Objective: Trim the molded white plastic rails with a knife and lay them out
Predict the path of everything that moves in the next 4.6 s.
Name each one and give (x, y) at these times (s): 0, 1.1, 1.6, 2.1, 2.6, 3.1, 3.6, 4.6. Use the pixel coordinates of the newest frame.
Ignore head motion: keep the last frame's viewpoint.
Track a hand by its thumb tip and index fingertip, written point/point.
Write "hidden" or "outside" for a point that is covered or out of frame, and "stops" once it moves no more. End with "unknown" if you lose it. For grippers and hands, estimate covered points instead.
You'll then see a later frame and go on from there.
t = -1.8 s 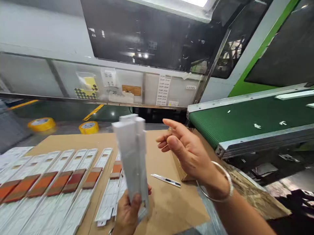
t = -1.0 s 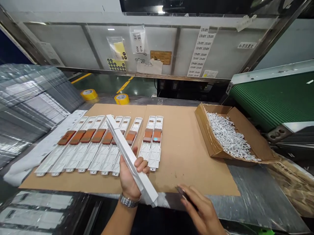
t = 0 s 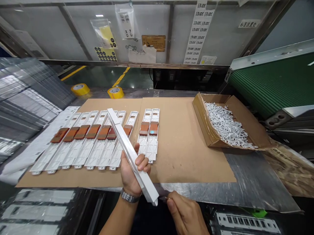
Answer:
long white plastic rail: (132, 157) (136, 158) (137, 157) (137, 158) (138, 157) (138, 158) (139, 158) (126, 149)
slim utility knife: (168, 200) (167, 201) (168, 200) (168, 201) (168, 201) (168, 201) (169, 201) (184, 189)
left hand: (127, 150)/(137, 145) (130, 151)/(141, 145) (131, 150)/(142, 145) (131, 150)/(143, 146) (132, 150)/(143, 146) (131, 150)/(143, 146) (132, 150)/(144, 145) (145, 154)/(138, 152)
right hand: (169, 199)/(170, 212) (168, 200)/(173, 212) (169, 200)/(174, 213) (169, 200)/(174, 213) (170, 200)/(174, 213) (170, 201)/(175, 214) (170, 200)/(176, 214) (187, 198)/(182, 181)

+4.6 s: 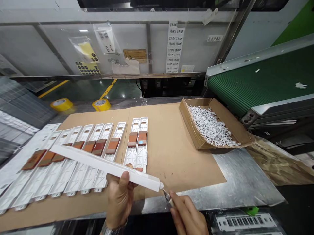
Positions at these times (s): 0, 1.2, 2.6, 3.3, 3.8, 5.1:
long white plastic rail: (107, 167) (101, 166) (98, 169) (114, 167) (124, 166) (131, 162)
slim utility knife: (171, 201) (166, 200) (164, 202) (189, 185) (200, 186) (161, 205)
left hand: (128, 169)/(122, 168) (131, 171)/(116, 169) (128, 173)/(113, 170) unknown
right hand: (175, 211)/(170, 192) (170, 209)/(168, 191) (169, 210)/(166, 192) (190, 190)/(185, 175) (187, 182)/(178, 178) (164, 206)/(168, 220)

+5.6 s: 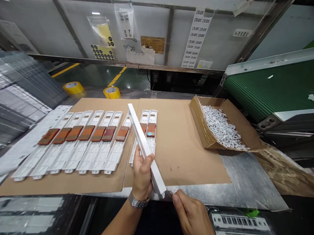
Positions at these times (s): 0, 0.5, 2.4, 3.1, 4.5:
long white plastic rail: (146, 150) (147, 150) hidden (115, 148) (165, 166)
slim utility knife: (172, 194) (172, 196) (179, 188) (180, 188) hidden
right hand: (175, 196)/(178, 211) (174, 196)/(179, 211) (183, 194)/(178, 185) (183, 194)/(178, 186) unknown

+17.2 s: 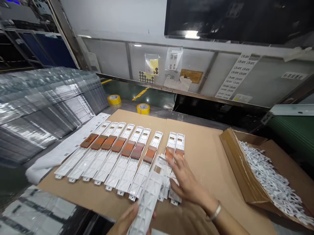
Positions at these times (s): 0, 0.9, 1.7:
reddish-brown rectangular block: (169, 155) (173, 147) (164, 196)
right hand: (172, 176)/(164, 158) (174, 150)/(171, 147) (171, 210)/(162, 174)

